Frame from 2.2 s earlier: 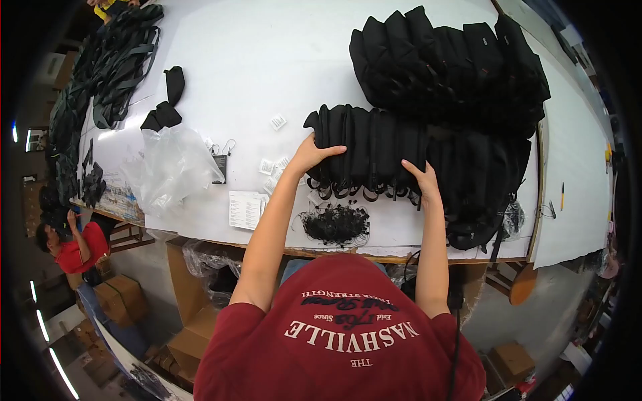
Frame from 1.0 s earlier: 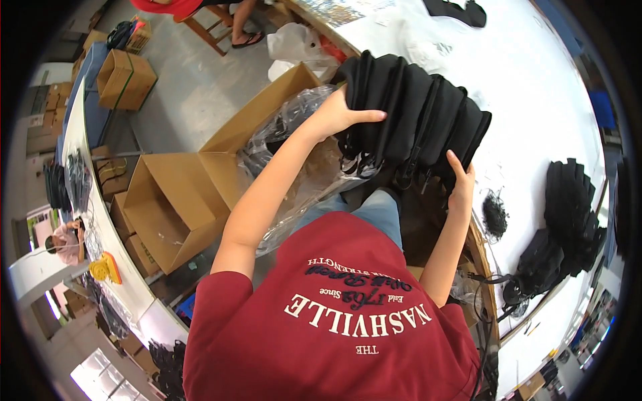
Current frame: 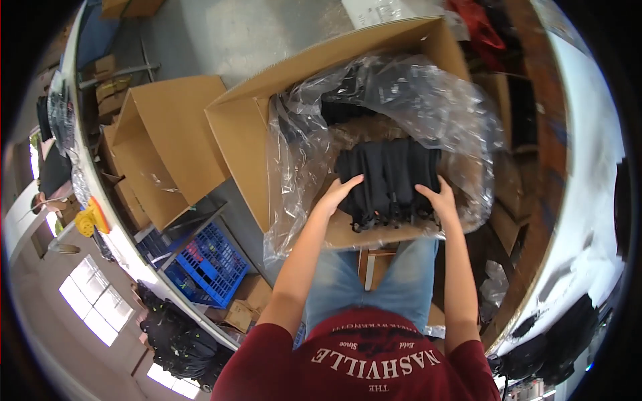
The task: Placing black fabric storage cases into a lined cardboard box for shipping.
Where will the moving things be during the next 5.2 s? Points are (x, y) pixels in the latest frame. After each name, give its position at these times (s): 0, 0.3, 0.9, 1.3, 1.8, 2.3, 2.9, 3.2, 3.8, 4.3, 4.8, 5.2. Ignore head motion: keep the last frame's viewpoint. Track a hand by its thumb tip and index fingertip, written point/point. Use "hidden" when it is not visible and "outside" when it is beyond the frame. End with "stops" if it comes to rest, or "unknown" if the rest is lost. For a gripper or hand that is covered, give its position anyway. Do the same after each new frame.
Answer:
stack of black fabric cases: (388, 180) (381, 160) (338, 154) (347, 156) (351, 151) (359, 151) (359, 151) (359, 151) hidden hidden hidden hidden
black zippered OSMO fabric case: hidden hidden hidden hidden hidden hidden hidden hidden (534, 352) (537, 339) (553, 363) (558, 358)
black zippered OSMO fabric case: hidden hidden hidden hidden hidden hidden hidden hidden hidden (531, 327) (543, 353) (545, 383)
left hand: (361, 175)/(359, 174) (359, 156)/(358, 162) (317, 166)/(307, 161) (328, 167)/(306, 162) (342, 179)/(327, 171) (299, 249)/(298, 236) (286, 205)/(279, 194) (335, 163)/(336, 154) (524, 324)/(519, 319) (532, 328)/(534, 317) (553, 341)/(557, 333) (558, 338)/(561, 329)
right hand: (418, 184)/(429, 173) (405, 155)/(411, 148) (352, 159)/(365, 148) (361, 161)/(377, 146) (371, 166)/(387, 152) (414, 163)/(408, 157) (586, 326)/(589, 304) (547, 372)/(552, 356) (435, 359)/(432, 356) (490, 373)/(493, 369) (532, 350)/(535, 345) (541, 341)/(543, 337)

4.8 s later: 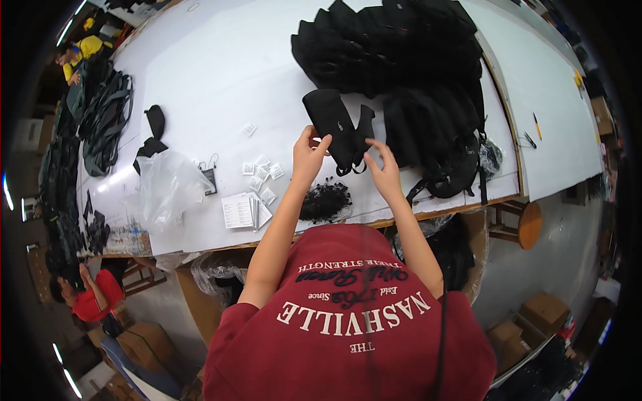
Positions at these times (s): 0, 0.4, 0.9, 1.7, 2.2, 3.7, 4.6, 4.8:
black zippered OSMO fabric case: (332, 126) (307, 136) (293, 146) (288, 173) (280, 181) (293, 209) (295, 215) (284, 218)
black zippered OSMO fabric case: (365, 128) (329, 146) stops
left hand: (328, 136)/(323, 131) (306, 145)/(304, 139) (299, 178)/(299, 162) (300, 209)/(298, 205) (297, 199)/(281, 174) (295, 177)/(304, 167) (302, 178)/(308, 174) (290, 171)/(304, 169)
right hand: (363, 157)/(365, 147) (343, 152)/(348, 143) (353, 161)/(347, 151) (344, 184)/(344, 160) (335, 196)/(330, 182) (319, 199)/(327, 184) (329, 157)/(329, 150) (321, 181)/(320, 177)

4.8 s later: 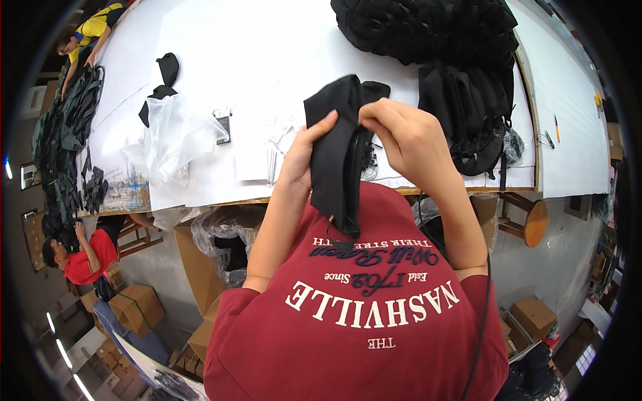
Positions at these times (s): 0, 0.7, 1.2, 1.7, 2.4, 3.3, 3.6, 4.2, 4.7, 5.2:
black zippered OSMO fabric case: (337, 152) (333, 121) (349, 177) (365, 187) (369, 222) (368, 241) (362, 245) (359, 234) (363, 196) (347, 173)
left hand: (330, 114)/(344, 115) (297, 89)/(317, 86) (321, 170)/(318, 151) (329, 193)/(322, 157) (317, 248)/(314, 223) (328, 269)/(330, 252) (313, 235)/(316, 218) (314, 218)/(306, 218) (317, 181)/(327, 164) (291, 159)/(301, 159)
right hand: (371, 123)/(372, 118) (360, 154)/(362, 117) (406, 138)/(386, 143) (403, 178)/(406, 159) (424, 232)/(432, 219) (432, 212)/(423, 206) (416, 250)/(421, 236) (416, 221)/(429, 216) (408, 190)/(395, 163) (421, 147)/(395, 138)

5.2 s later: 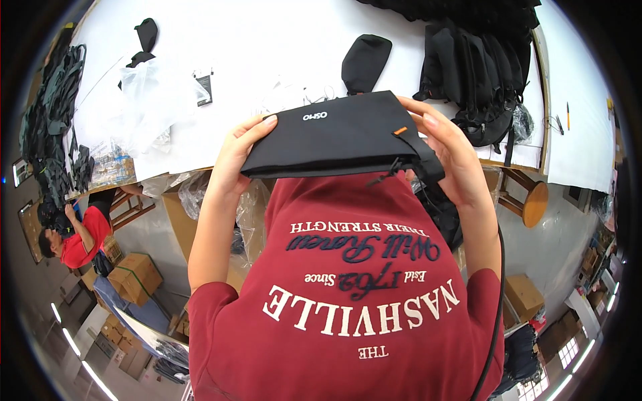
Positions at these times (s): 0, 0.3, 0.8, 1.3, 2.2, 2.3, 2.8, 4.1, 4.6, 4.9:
black zippered OSMO fabric case: (336, 137) (333, 136) (335, 139) (327, 125) (316, 53) (316, 53) (323, 45) hidden (317, 34) (317, 34)
black zippered OSMO fabric case: (365, 63) (365, 63) (365, 63) (365, 63) (368, 70) (369, 71) (391, 63) (318, 87) (350, 101) (360, 103)
left hand: (272, 120)/(284, 120) (262, 125)/(276, 124) (263, 123)/(272, 119) (268, 96)/(276, 86) (322, 60)/(301, 52) (322, 61)/(300, 52) (332, 57)/(318, 38) (317, 132)/(334, 100) (334, 128)/(341, 92) (347, 149)/(330, 101)
right hand: (428, 114)/(395, 100) (422, 116)/(390, 99) (405, 116)/(382, 104) (376, 115)/(358, 102) (355, 83)/(390, 55) (357, 83)/(392, 56) (403, 61)/(421, 44) (364, 164)/(375, 153) (361, 141)/(359, 126) (371, 123)/(391, 140)

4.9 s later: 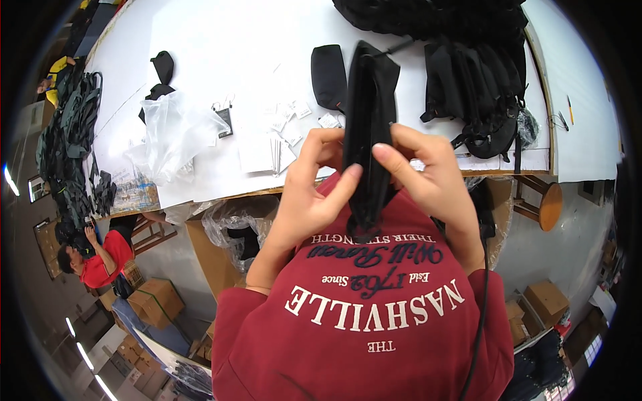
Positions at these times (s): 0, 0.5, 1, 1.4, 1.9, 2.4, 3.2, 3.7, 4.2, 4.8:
black zippered OSMO fabric case: (369, 132) (361, 143) (356, 150) (347, 146) (343, 142) (305, 110) (355, 128) (332, 117) (333, 112) (306, 99)
left hand: (361, 175)/(343, 133) (319, 125)/(340, 101) (346, 132)/(357, 123) (337, 125)/(353, 120) (340, 62)/(352, 71) (291, 21)/(309, 26) (303, 105)/(347, 110) (328, 162)/(337, 114) (337, 153)/(325, 101) (320, 134)/(299, 102)
right hand: (380, 150)/(399, 163) (376, 162)/(381, 156) (399, 84)/(406, 67) (407, 108)/(411, 103) (373, 106)/(372, 102) (338, 180)/(338, 175) (355, 163)/(356, 158) (357, 181)/(355, 175) (357, 189)/(358, 180) (366, 184)/(363, 177)

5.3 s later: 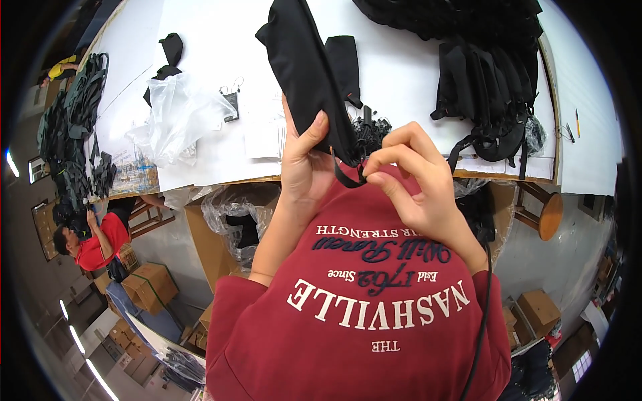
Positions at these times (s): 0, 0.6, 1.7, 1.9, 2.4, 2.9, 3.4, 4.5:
black zippered OSMO fabric case: (309, 80) (298, 78) (364, 149) (365, 159) (374, 182) (375, 219) (374, 136) (366, 75)
left hand: (314, 109)/(322, 93) (321, 123)/(320, 93) (337, 144)/(339, 124) (338, 147)/(337, 134) (319, 192)/(326, 184) (327, 216)/(317, 206) (365, 157)/(371, 116) (342, 82)/(323, 70)
right hand: (375, 176)/(377, 168) (373, 173)/(383, 155) (407, 126)/(387, 131) (404, 158)/(404, 134) (426, 199)/(428, 190) (433, 210)/(442, 204) (416, 147)/(424, 155) (361, 82)/(374, 72)

